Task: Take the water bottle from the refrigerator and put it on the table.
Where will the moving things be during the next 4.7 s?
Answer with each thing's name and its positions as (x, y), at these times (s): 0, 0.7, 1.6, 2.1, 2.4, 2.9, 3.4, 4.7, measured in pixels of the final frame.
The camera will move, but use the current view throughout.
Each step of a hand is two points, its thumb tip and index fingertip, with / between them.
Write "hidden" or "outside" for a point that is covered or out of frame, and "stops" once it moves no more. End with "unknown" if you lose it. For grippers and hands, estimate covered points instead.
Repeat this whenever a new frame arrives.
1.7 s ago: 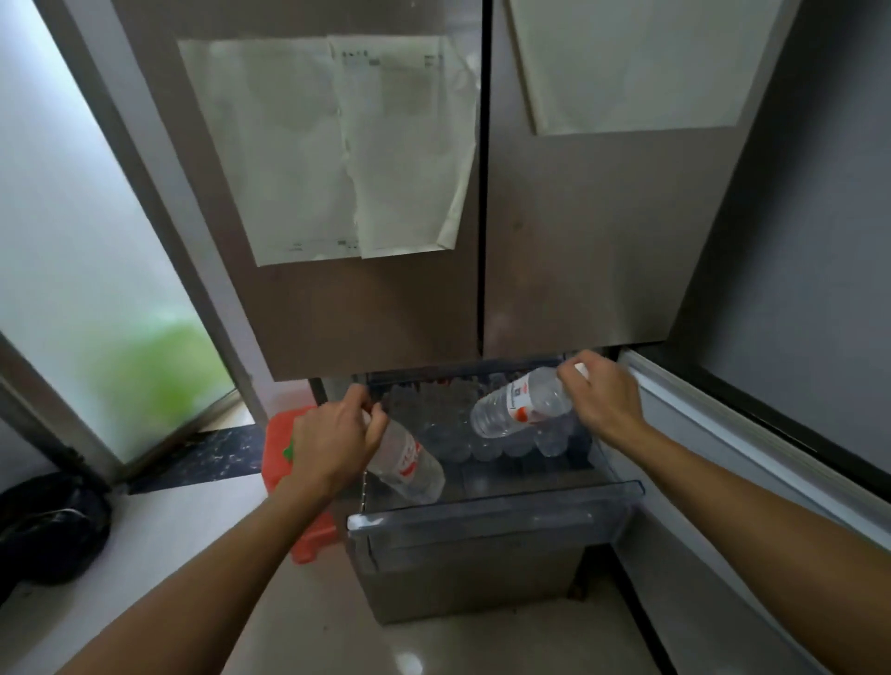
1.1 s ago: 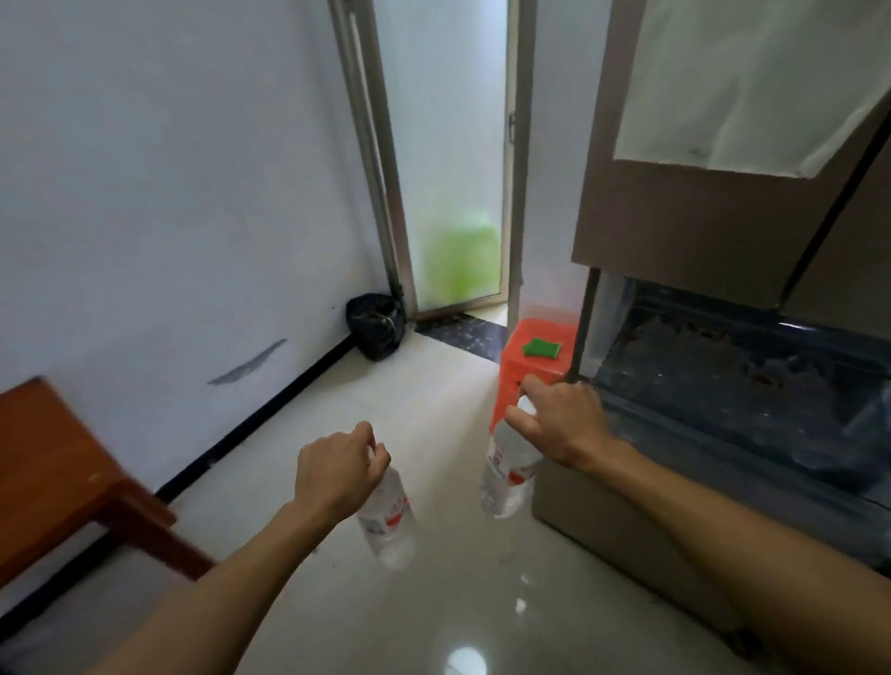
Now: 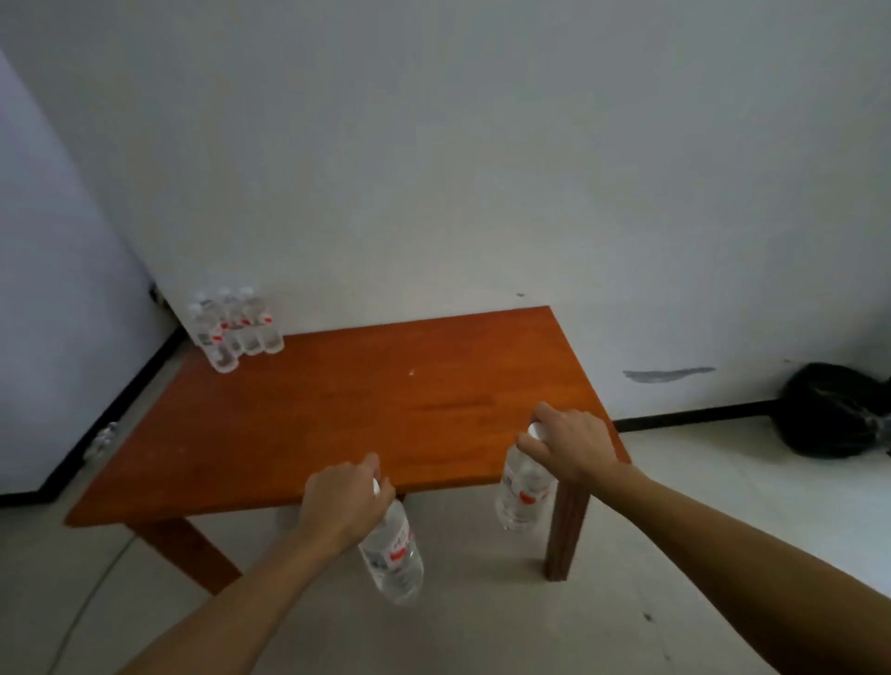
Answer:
clear water bottle with red and white label: (391, 547) (245, 442) (245, 357) (245, 356) (241, 341) (241, 341) hidden hidden
clear water bottle with red and white label: (525, 484) (328, 380) (276, 319) (274, 314) (274, 316) (274, 316) hidden hidden
left hand: (392, 471)/(379, 479) (221, 371)/(212, 373) (223, 303)/(225, 299) (224, 298)/(224, 296) (231, 294)/(236, 295) (310, 344)/(317, 342) (514, 572)/(525, 564) unknown
right hand: (513, 426)/(537, 426) (306, 339)/(324, 337) (260, 292)/(264, 288) (260, 295)/(269, 281) (271, 306)/(285, 291) (341, 360)/(364, 353) outside unknown

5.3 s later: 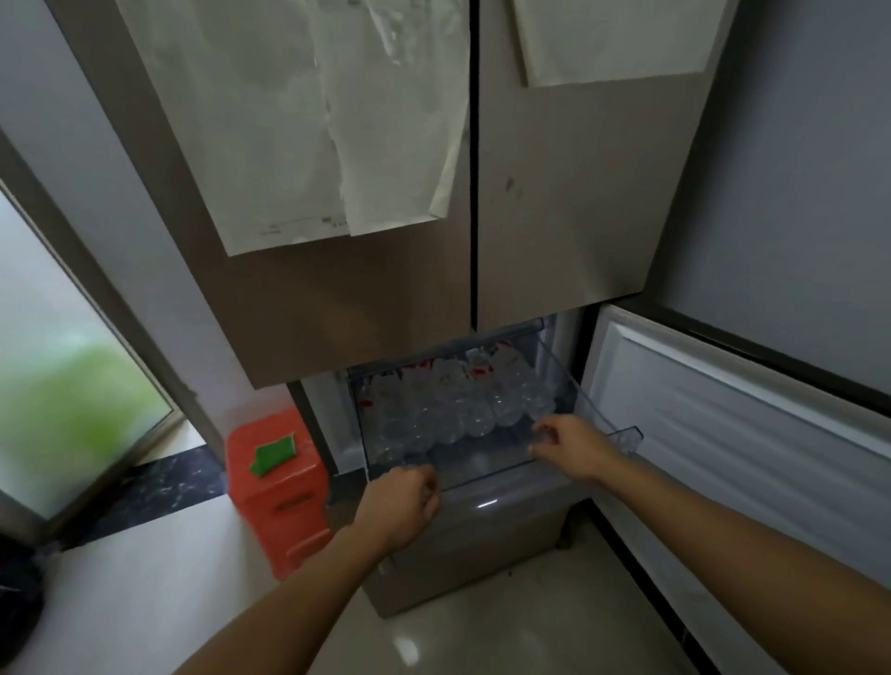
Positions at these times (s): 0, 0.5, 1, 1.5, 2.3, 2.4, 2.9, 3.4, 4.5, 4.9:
clear water bottle with red and white label: (522, 381) (522, 381) (518, 379) (509, 419) (422, 453) (422, 452) (431, 450) (414, 469) (406, 458) outside
clear water bottle with red and white label: hidden hidden hidden hidden (459, 391) (464, 394) (508, 403) (484, 414) (512, 404) (448, 607)
left hand: (437, 490)/(432, 487) (459, 465)/(446, 482) (452, 459)/(434, 477) (434, 396)/(442, 419) (338, 425)/(352, 433) (338, 423)/(349, 435) (401, 404)/(387, 423) (390, 429)/(376, 436) (368, 401)/(351, 414) outside
right hand: (527, 450)/(531, 433) (517, 381)/(524, 386) (505, 383)/(515, 381) (554, 429)/(528, 424) (432, 394)/(455, 389) (440, 394)/(460, 390) (539, 429)/(532, 392) (487, 435)/(475, 385) (486, 358)/(497, 356) (376, 546)/(399, 526)

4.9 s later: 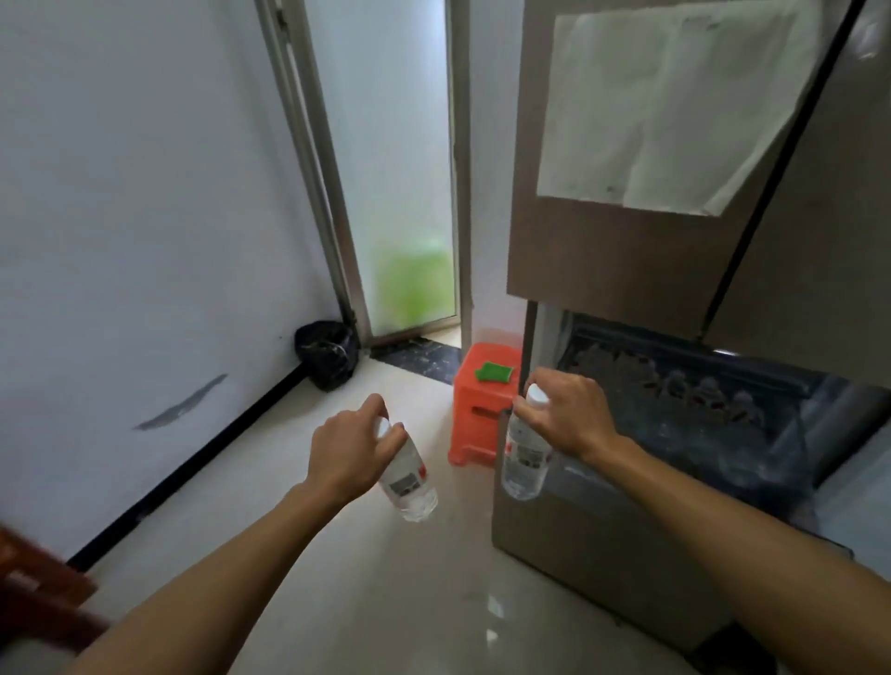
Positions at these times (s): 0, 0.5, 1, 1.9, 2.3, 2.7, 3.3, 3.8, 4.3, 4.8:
clear water bottle with red and white label: (404, 475) outside outside outside outside outside outside outside outside hidden
clear water bottle with red and white label: (528, 448) (206, 614) outside outside outside outside outside outside outside hidden
left hand: (404, 419)/(385, 421) outside outside outside unknown
right hand: (512, 394)/(532, 399) (136, 568)/(171, 543) outside outside outside outside outside outside outside outside

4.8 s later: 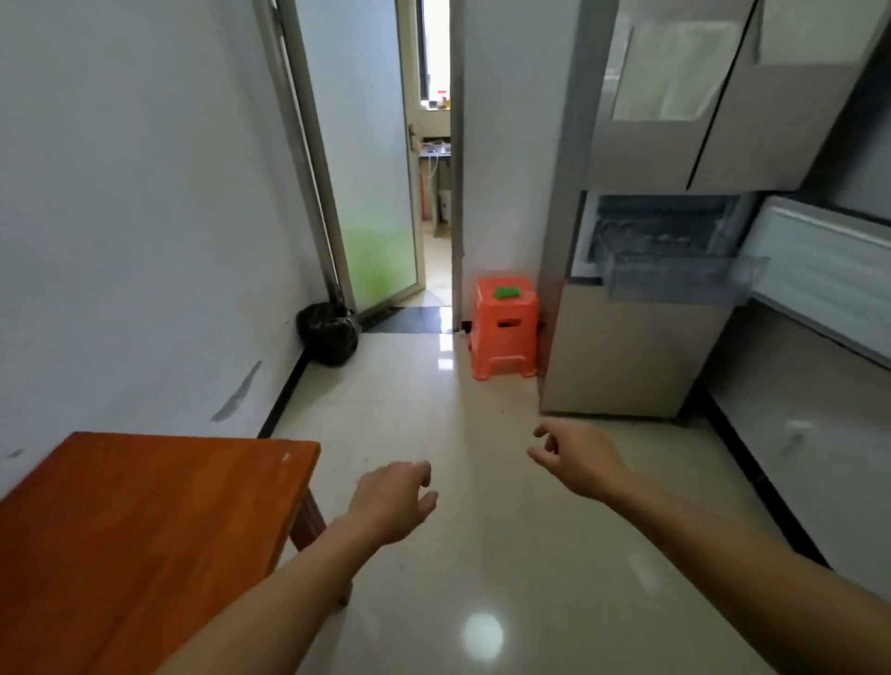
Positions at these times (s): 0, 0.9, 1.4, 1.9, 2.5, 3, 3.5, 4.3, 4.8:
clear water bottle with red and white label: hidden hidden hidden hidden (646, 240) (671, 223) (640, 214) (648, 233) (649, 241)
clear water bottle with red and white label: hidden hidden hidden hidden hidden hidden (636, 217) (645, 238) (662, 248)
left hand: (440, 488)/(428, 478) (604, 296)/(598, 296) (626, 251)/(620, 253) (623, 247)/(614, 252) (615, 244)/(609, 249) (629, 211)/(625, 223) (608, 193)/(613, 193) (620, 208)/(623, 213) (625, 217)/(625, 222)
right hand: (526, 449)/(533, 437) (681, 302)/(690, 302) (680, 246)/(684, 246) (651, 233)/(656, 235) (633, 234)/(647, 242) (690, 224)/(677, 235) (644, 224)/(640, 226) (646, 243)/(651, 249) (646, 244)/(650, 233)

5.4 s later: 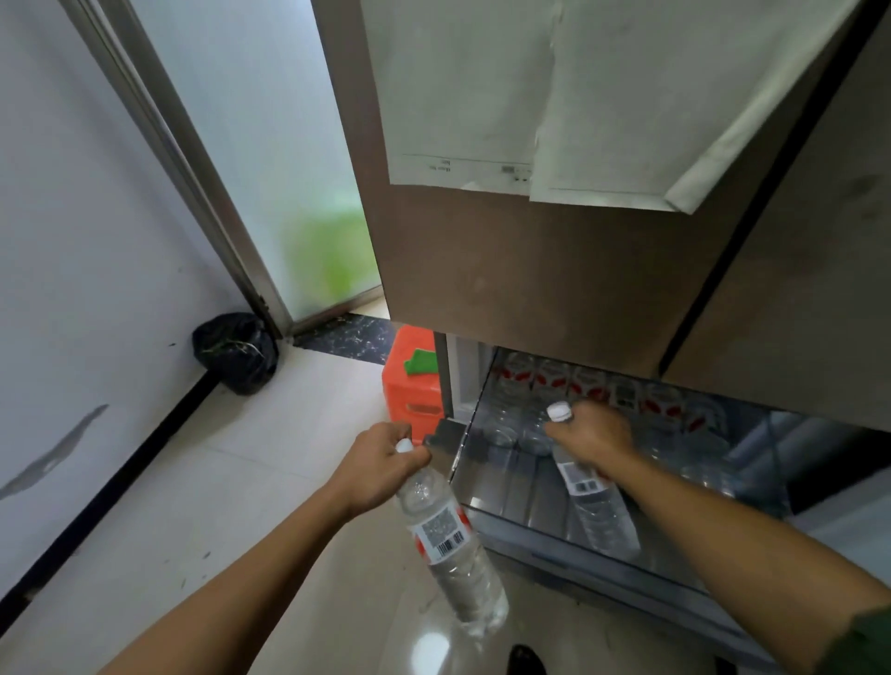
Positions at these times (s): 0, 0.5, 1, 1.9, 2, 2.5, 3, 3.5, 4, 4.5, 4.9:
clear water bottle with red and white label: (451, 546) (267, 645) outside hidden hidden hidden hidden hidden hidden hidden hidden
clear water bottle with red and white label: (593, 487) (483, 491) (98, 640) outside outside outside hidden hidden hidden hidden hidden
left hand: (426, 451)/(408, 464) (227, 567)/(200, 579) outside unknown
right hand: (546, 424)/(569, 437) (442, 455)/(472, 458) outside/(35, 573) outside outside unknown

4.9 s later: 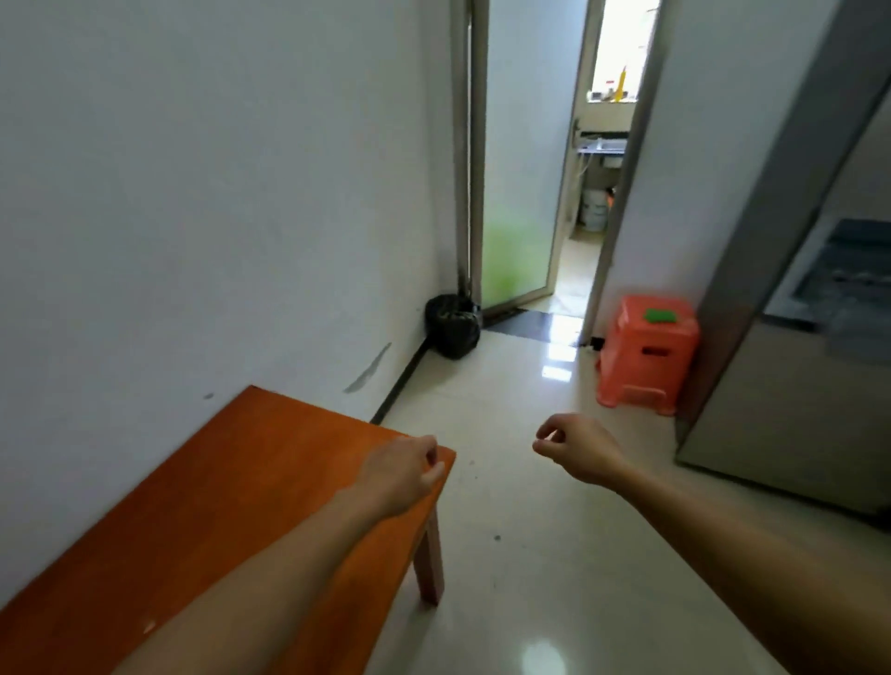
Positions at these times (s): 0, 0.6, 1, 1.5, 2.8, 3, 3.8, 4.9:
clear water bottle with red and white label: hidden hidden hidden outside (842, 277) (847, 278) (865, 285) (888, 263)
left hand: (449, 460)/(436, 466) (678, 346)/(667, 347) (808, 334)/(793, 335) (867, 300)/(854, 302) (853, 284)/(843, 307) (846, 290)/(843, 307) (844, 298)/(839, 304) (843, 239)/(854, 244)
right hand: (531, 443)/(537, 441) (774, 377)/(779, 379) outside outside (831, 278)/(833, 275) (833, 287)/(832, 285) (847, 300)/(841, 314) (836, 291)/(851, 290)

